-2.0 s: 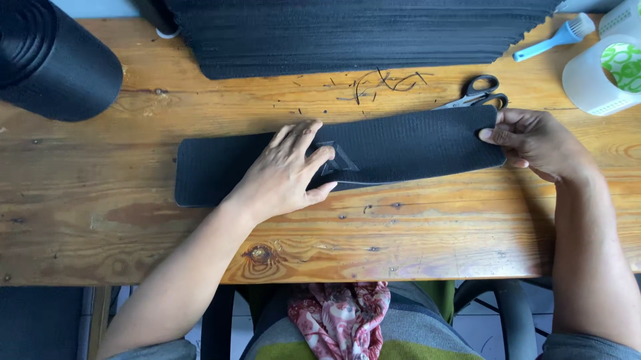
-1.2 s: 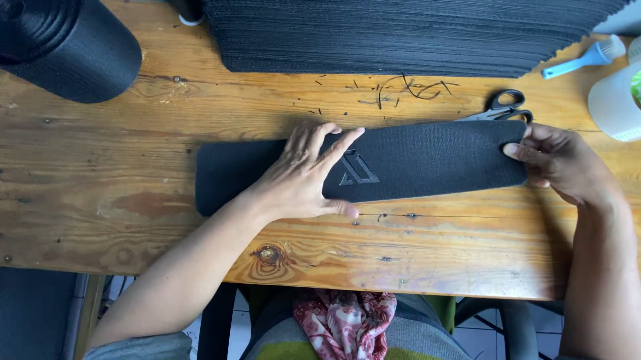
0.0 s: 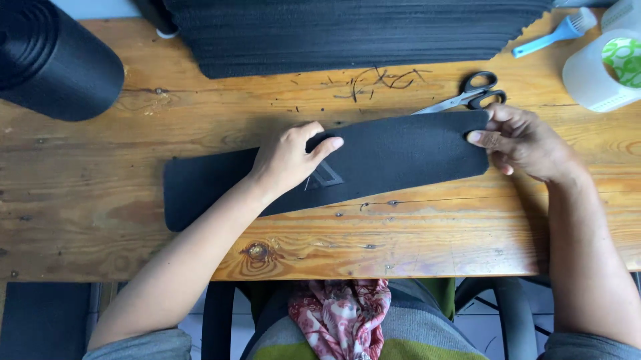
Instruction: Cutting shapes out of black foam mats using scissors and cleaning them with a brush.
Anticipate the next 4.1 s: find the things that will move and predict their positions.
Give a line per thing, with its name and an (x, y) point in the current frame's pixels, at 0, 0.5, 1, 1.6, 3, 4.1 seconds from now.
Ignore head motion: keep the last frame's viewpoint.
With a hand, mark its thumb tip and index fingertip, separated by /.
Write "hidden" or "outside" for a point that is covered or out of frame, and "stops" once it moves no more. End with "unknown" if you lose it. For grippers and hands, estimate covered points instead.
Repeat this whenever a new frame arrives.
black mat strip with logo cutout: (335, 166) (296, 131) (255, 65) (259, 68) (257, 62) (260, 70)
black-handled scissors: (460, 99) (460, 99) (460, 99) (451, 107) (560, 129) (560, 129)
light blue brush: (556, 36) (556, 36) (547, 34) (542, 34) (541, 39) (439, 78)
left hand: (340, 141)/(319, 145) (273, 99)/(265, 112) (175, 53)/(178, 78) (180, 53)/(182, 80) (170, 50)/(175, 77) (181, 57)/(184, 80)
right hand: (471, 138)/(487, 136) (533, 74)/(533, 66) (521, 48)/(536, 57) (463, 129)/(459, 95) (593, 44)/(582, 38) (468, 82)/(475, 82)

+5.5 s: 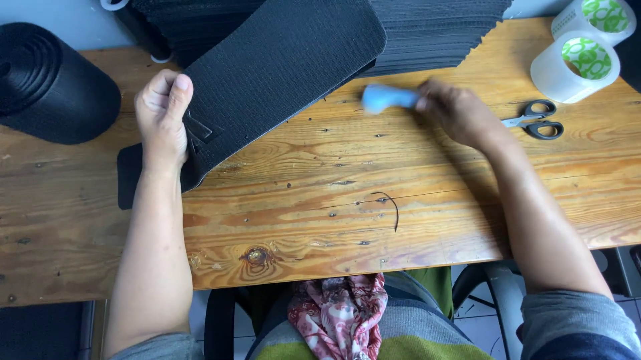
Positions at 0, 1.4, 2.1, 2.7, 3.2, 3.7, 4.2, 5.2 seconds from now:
light blue brush: (398, 97) (416, 116) (315, 161) (355, 86) (363, 169) (363, 191) (343, 205) (298, 236)
left hand: (186, 77)/(193, 96) (181, 77)/(184, 98) (187, 79)/(190, 99) (176, 76)/(181, 98) (179, 76)/(184, 97) (181, 77)/(187, 95) (172, 75)/(179, 96) (173, 76)/(181, 95)
right hand: (421, 106)/(418, 102) (441, 107)/(434, 108) (343, 167)/(329, 158) (368, 89)/(366, 80) (392, 142)/(377, 152) (379, 164)/(371, 175) (336, 86)/(347, 94) (309, 218)/(302, 226)

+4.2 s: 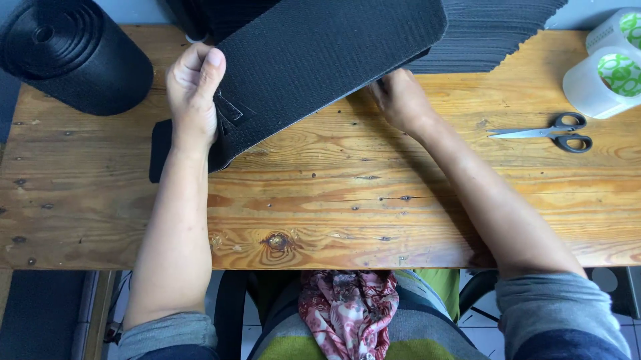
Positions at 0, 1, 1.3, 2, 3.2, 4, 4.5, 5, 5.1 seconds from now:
black mat strip with logo cutout: (295, 68) (294, 72) (297, 73) (294, 76) (293, 78) (292, 76) (292, 76) (295, 82) (296, 84)
light blue brush: (368, 199) (322, 225) (384, 86) (341, 107) (372, 222) (390, 81) (402, 94) (378, 234) (412, 156)
right hand: (369, 81)/(378, 90) (337, 208)/(326, 216) (413, 83)/(403, 82) (352, 110)/(347, 116) (393, 193)/(375, 209) (414, 81)/(403, 76) (450, 93)/(437, 89) (394, 208)/(383, 218) (453, 137)/(432, 143)

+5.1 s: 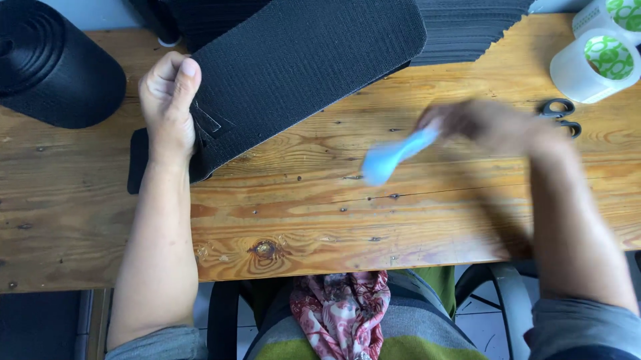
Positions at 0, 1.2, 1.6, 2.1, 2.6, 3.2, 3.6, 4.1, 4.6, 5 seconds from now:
black mat strip with logo cutout: (272, 86) (270, 86) (270, 86) (274, 88) (273, 86) (274, 82) (284, 108) (296, 138) (293, 148) (294, 149)
light blue brush: (399, 153) (509, 143) (543, 94) (548, 129) (457, 99) (311, 141) (448, 105) (488, 69) stops
left hand: (190, 62)/(192, 89) (189, 64)/(191, 89) (191, 64)/(192, 92) (193, 68)/(193, 94) (192, 67)/(194, 90) (183, 64)/(184, 90) (219, 76)/(221, 94) (275, 105)/(269, 118) (302, 116)/(289, 122) (297, 117)/(294, 114)
right hand: (440, 131)/(418, 138) (551, 135)/(535, 135) (576, 101)/(568, 107) (586, 142)/(578, 142) (492, 109)/(486, 112) (349, 158)/(338, 144) (489, 99)/(477, 97) (432, 105)/(415, 115) (426, 110)/(419, 112) (425, 113)/(427, 116)

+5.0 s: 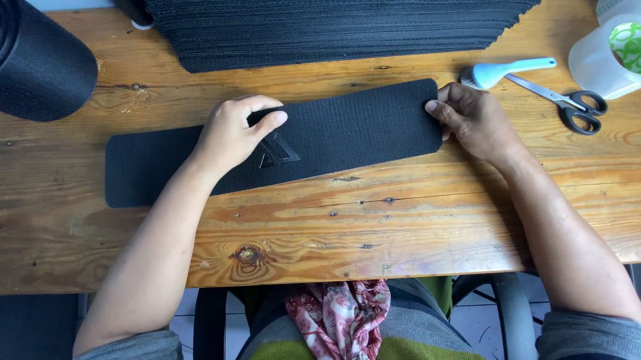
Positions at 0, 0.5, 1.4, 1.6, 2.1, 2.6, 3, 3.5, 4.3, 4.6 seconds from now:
black mat strip with logo cutout: (283, 146) (283, 149) (284, 151) (287, 151) (353, 122) (357, 111) (358, 109) (355, 104) (326, 86) (327, 86)
left hand: (285, 112)/(283, 108) (290, 119)/(285, 115) (292, 123)/(285, 116) (293, 122)/(286, 114) (247, 129)/(240, 112) (207, 115)/(212, 99) (204, 110)/(192, 98) (198, 96)/(189, 90) (143, 66)/(135, 58) (144, 63)/(133, 61)
right hand: (429, 108)/(431, 111) (433, 111)/(445, 120) (436, 111)/(441, 118) (437, 108)/(448, 115) (508, 77)/(520, 77) (510, 78)/(522, 83) (511, 79)/(523, 86) (511, 78)/(521, 85) (507, 78)/(527, 87) (504, 80)/(518, 87)

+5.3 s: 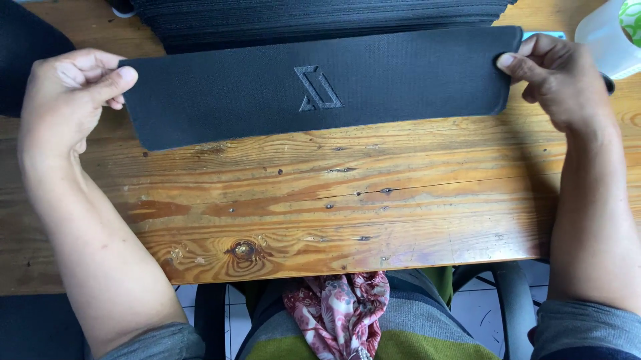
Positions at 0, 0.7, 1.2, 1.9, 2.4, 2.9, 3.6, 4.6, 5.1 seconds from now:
black mat strip with logo cutout: (322, 86) (307, 93) (306, 90) (301, 83) stops
plain black mat strip: hidden (527, 44) (556, 82) (602, 144) (453, 149) (376, 218) (355, 222) (322, 203) (316, 204)
black-handled scissors: (569, 87) (569, 87) (569, 87) (569, 87) (569, 87) (569, 87) (569, 87) (528, 77) (541, 84)
left hand: (135, 72)/(130, 69) (157, 57)/(144, 30) (274, 134)/(281, 88) (281, 122)/(281, 80) (361, 155)/(340, 79) (358, 233)/(341, 158) (340, 142)/(343, 132) (300, 124)/(300, 118) (290, 124)/(299, 126)
right hand: (501, 58)/(518, 71) (606, 7)/(615, 12) unknown

